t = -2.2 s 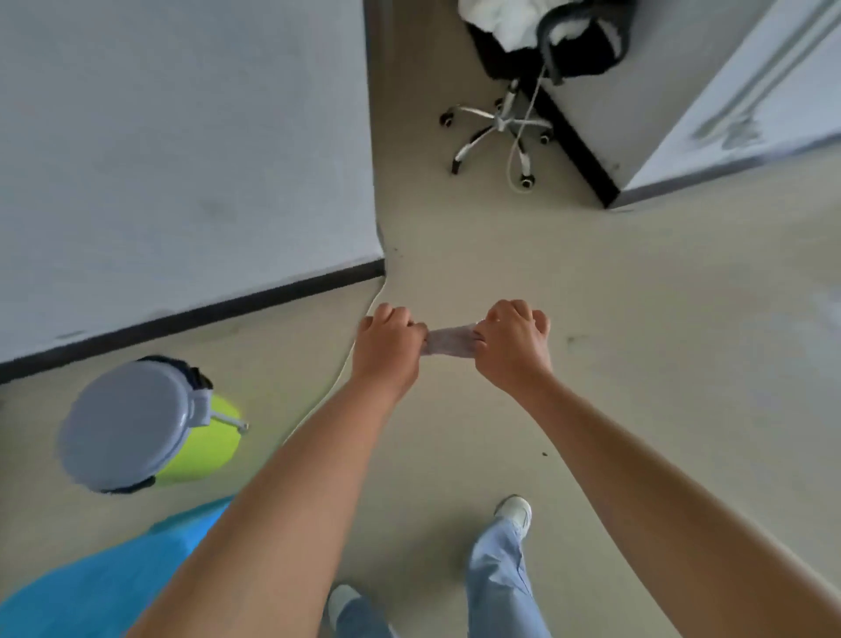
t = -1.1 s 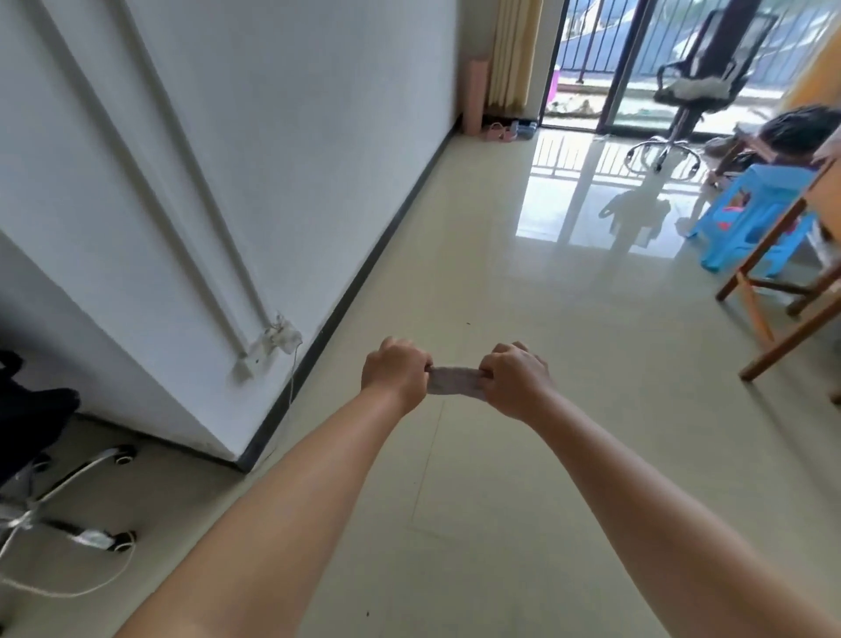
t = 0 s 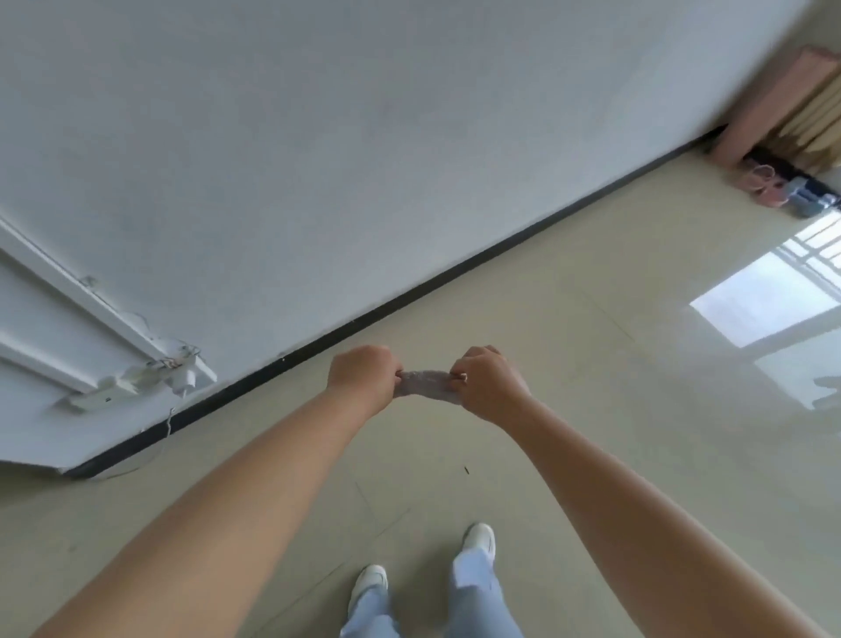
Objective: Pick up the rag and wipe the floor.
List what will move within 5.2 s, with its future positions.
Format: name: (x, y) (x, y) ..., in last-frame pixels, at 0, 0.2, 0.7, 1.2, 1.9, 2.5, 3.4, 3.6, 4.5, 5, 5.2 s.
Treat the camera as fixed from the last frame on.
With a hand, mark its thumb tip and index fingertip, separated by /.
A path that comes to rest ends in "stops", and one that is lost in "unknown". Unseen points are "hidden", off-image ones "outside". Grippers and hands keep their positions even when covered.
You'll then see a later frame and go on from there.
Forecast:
light purple rag: (428, 385) (409, 379) (389, 427) (385, 452) (373, 455) (405, 423) (333, 413) (350, 440) (403, 395) (364, 391) (409, 379)
left hand: (388, 369)/(387, 383) (387, 379)/(385, 387) (373, 428)/(372, 433) (359, 462)/(356, 465) (350, 503)/(335, 494) (347, 487)/(327, 485) (331, 477)/(312, 474) (335, 478)/(321, 485) (331, 471)/(310, 466) (362, 463)/(337, 452) (358, 440)/(335, 428)
right hand: (459, 375)/(448, 372) (429, 366)/(422, 372) (402, 414)/(397, 419) (394, 458)/(391, 456) (377, 468)/(364, 464) (398, 437)/(396, 426) (330, 426)/(320, 416) (352, 457)/(345, 452) (396, 405)/(394, 394) (360, 402)/(352, 393) (402, 389)/(400, 379)

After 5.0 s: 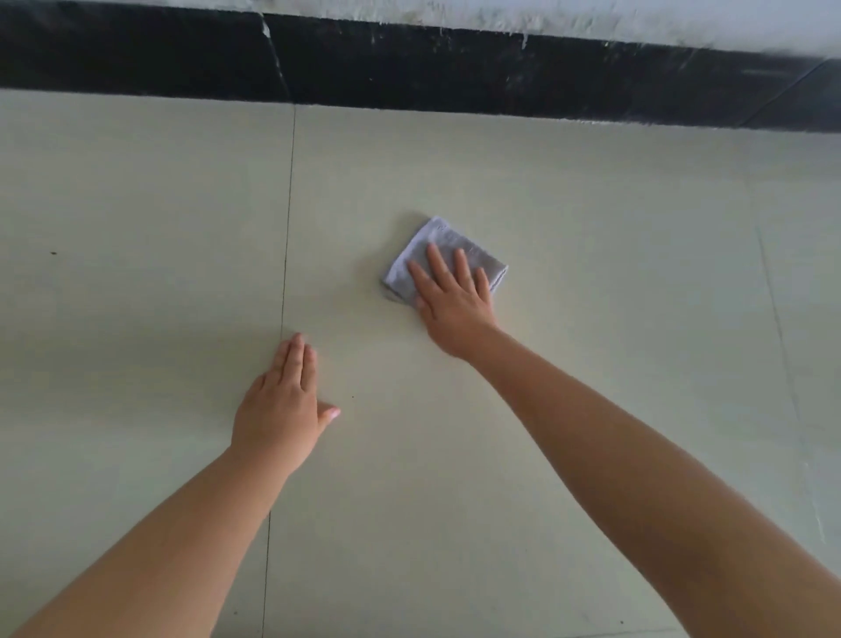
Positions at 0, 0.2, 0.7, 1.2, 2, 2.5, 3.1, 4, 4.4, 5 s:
light purple rag: (444, 267) (580, 310) (424, 199) (588, 224) (662, 423) (664, 566) (578, 524) (807, 434) (669, 357) (677, 228)
left hand: (331, 440)/(291, 372) (354, 380)/(318, 311) (366, 372)/(323, 298) (364, 369)/(323, 294) (368, 380)/(352, 316) (440, 449)/(438, 386) (443, 453)/(441, 384) (555, 382)/(540, 320) (556, 382)/(529, 319) (588, 376)/(544, 309)
right hand: (416, 287)/(411, 253) (546, 325)/(548, 297) (396, 216)/(391, 187) (558, 217)/(569, 193) (623, 415)/(636, 386) (624, 579)/(617, 531) (546, 555)/(533, 510) (763, 412)/(774, 380) (642, 373)/(611, 337) (647, 235)/(637, 205)

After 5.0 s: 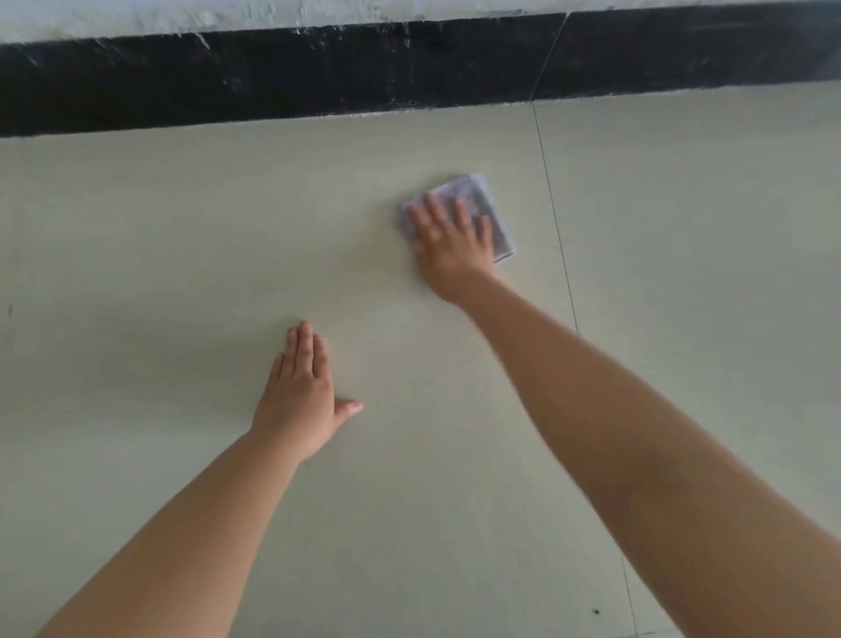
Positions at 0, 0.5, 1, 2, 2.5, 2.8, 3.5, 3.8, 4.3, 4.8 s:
light purple rag: (457, 221) (657, 210) (437, 386) (798, 521) (579, 487) (647, 525) (669, 518) outside (766, 411) (805, 375)
left hand: (360, 397)/(312, 328) (362, 393)/(309, 327) (356, 402)/(308, 329) (451, 433)/(428, 362) (447, 438)/(431, 359) (447, 441)/(430, 363) (597, 442)/(591, 368) (735, 398)/(712, 333) (645, 455)/(612, 406) (693, 408)/(657, 354)
right hand: (419, 234)/(415, 200) (618, 201)/(632, 173) (423, 440)/(390, 408) (754, 494)/(779, 459) (549, 529)/(525, 476) (638, 555)/(601, 489) (648, 554)/(612, 492) outside (751, 419)/(720, 381) (787, 379)/(759, 340)

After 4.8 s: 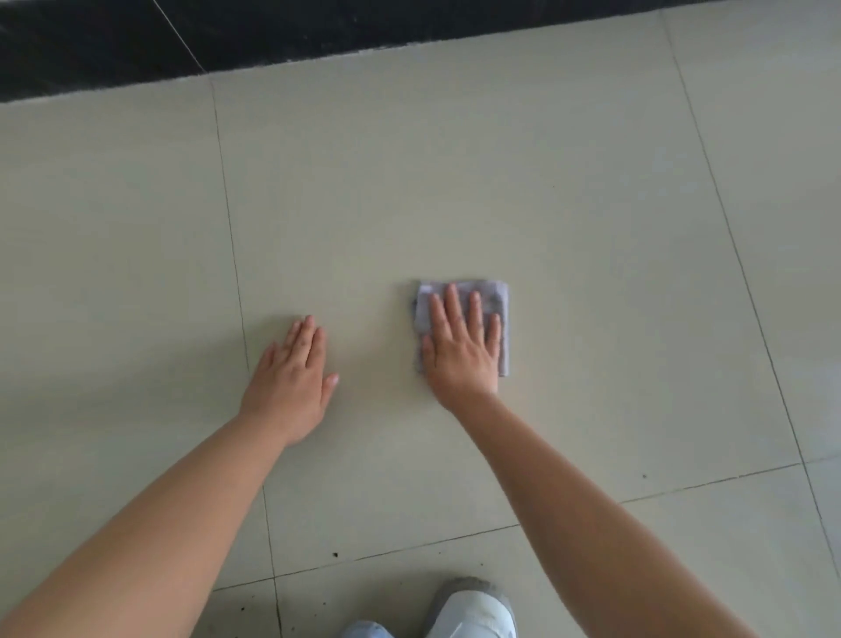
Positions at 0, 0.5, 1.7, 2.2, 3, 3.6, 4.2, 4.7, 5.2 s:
light purple rag: (461, 325) (632, 316) (396, 267) (559, 130) (584, 134) (362, 233) (343, 413) (563, 418) (565, 412)
left hand: (333, 363)/(313, 314) (332, 319)/(314, 268) (310, 279)/(280, 233) (314, 276)/(277, 229) (314, 271)/(275, 222) (311, 272)/(275, 225) (323, 302)/(310, 251) (336, 351)/(348, 302) (463, 345)/(468, 289)
right hand: (425, 329)/(436, 294) (604, 304)/(633, 280) (369, 283)/(371, 272) (535, 127)/(563, 101) (560, 127)/(587, 104) (338, 252)/(333, 229) (320, 461)/(306, 421) (592, 393)/(591, 349) (556, 462)/(549, 450)

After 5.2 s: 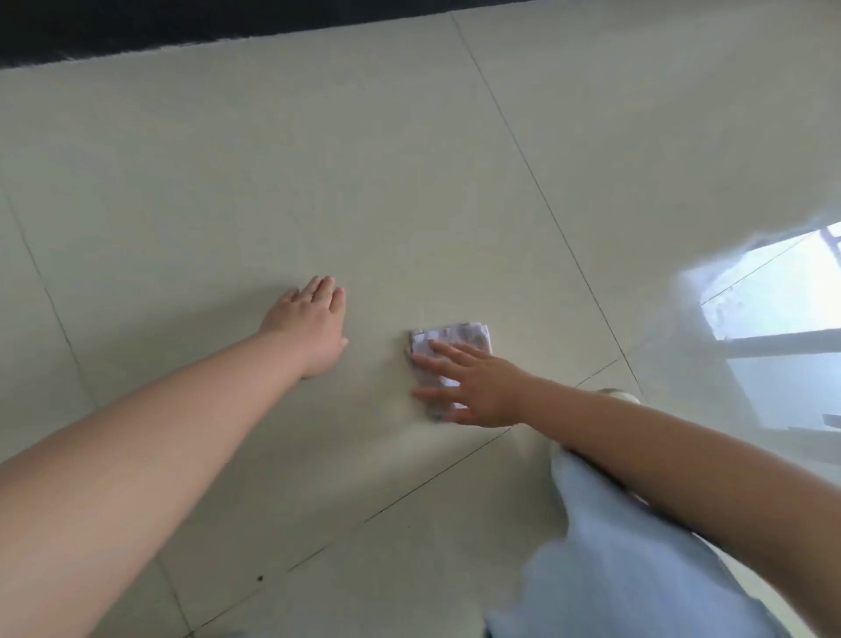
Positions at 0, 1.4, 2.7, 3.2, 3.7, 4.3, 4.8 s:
light purple rag: (451, 367) (635, 201) (564, 166) (470, 229) (625, 213) (576, 230) (561, 237)
left hand: (344, 329)/(337, 276) (453, 220)/(425, 179) (386, 219)/(338, 181) (391, 208)/(343, 174) (506, 235)/(489, 200) (537, 198)/(533, 163) (496, 244)/(476, 206)
right hand: (451, 411)/(446, 405) (609, 201)/(626, 178) (539, 181)/(537, 171) (444, 255)/(428, 244) (594, 221)/(605, 196) (670, 258)/(646, 243) (562, 286)/(542, 281)

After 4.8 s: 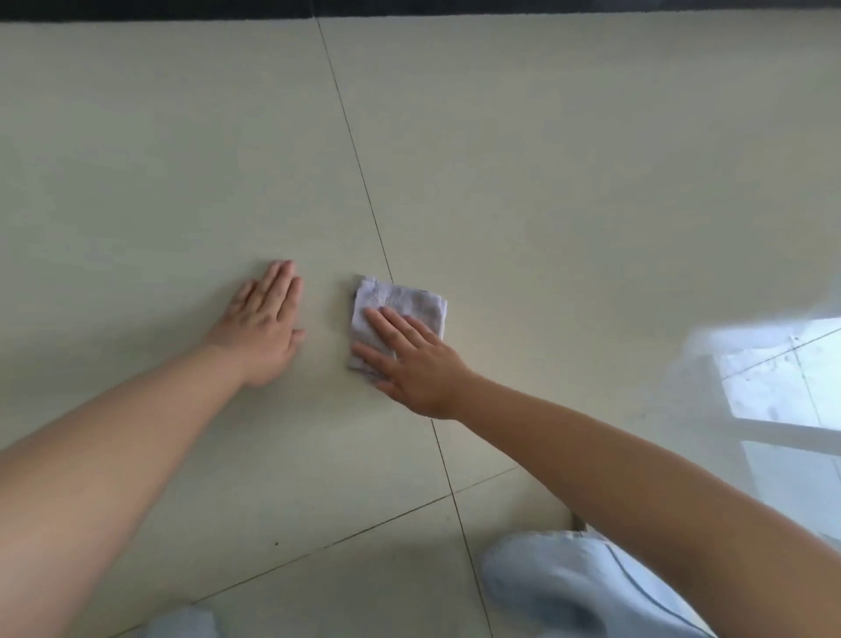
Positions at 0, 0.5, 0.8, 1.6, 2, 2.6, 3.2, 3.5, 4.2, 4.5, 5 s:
light purple rag: (397, 326) (688, 323) (600, 258) (596, 270) (710, 282) (689, 272) (463, 181) (607, 124) (623, 267) (628, 286) (644, 286)
left hand: (302, 323)/(292, 268) (473, 279)/(469, 234) (492, 280)/(468, 241) (493, 260)/(475, 220) (498, 235)/(484, 190) (390, 227)/(352, 182) (401, 217)/(347, 196) (402, 213)/(349, 191) (385, 230)/(348, 189) (418, 230)/(389, 187) (533, 261)/(511, 221)
right hand: (387, 390)/(384, 371) (637, 322)/(643, 303) (563, 264)/(544, 257) (573, 284)/(541, 289) (664, 284)/(665, 263) (647, 264)/(654, 258) (444, 215)/(423, 208) (575, 124)/(585, 105) (597, 290)/(594, 275) (607, 308)/(602, 280) (603, 319)/(583, 292)

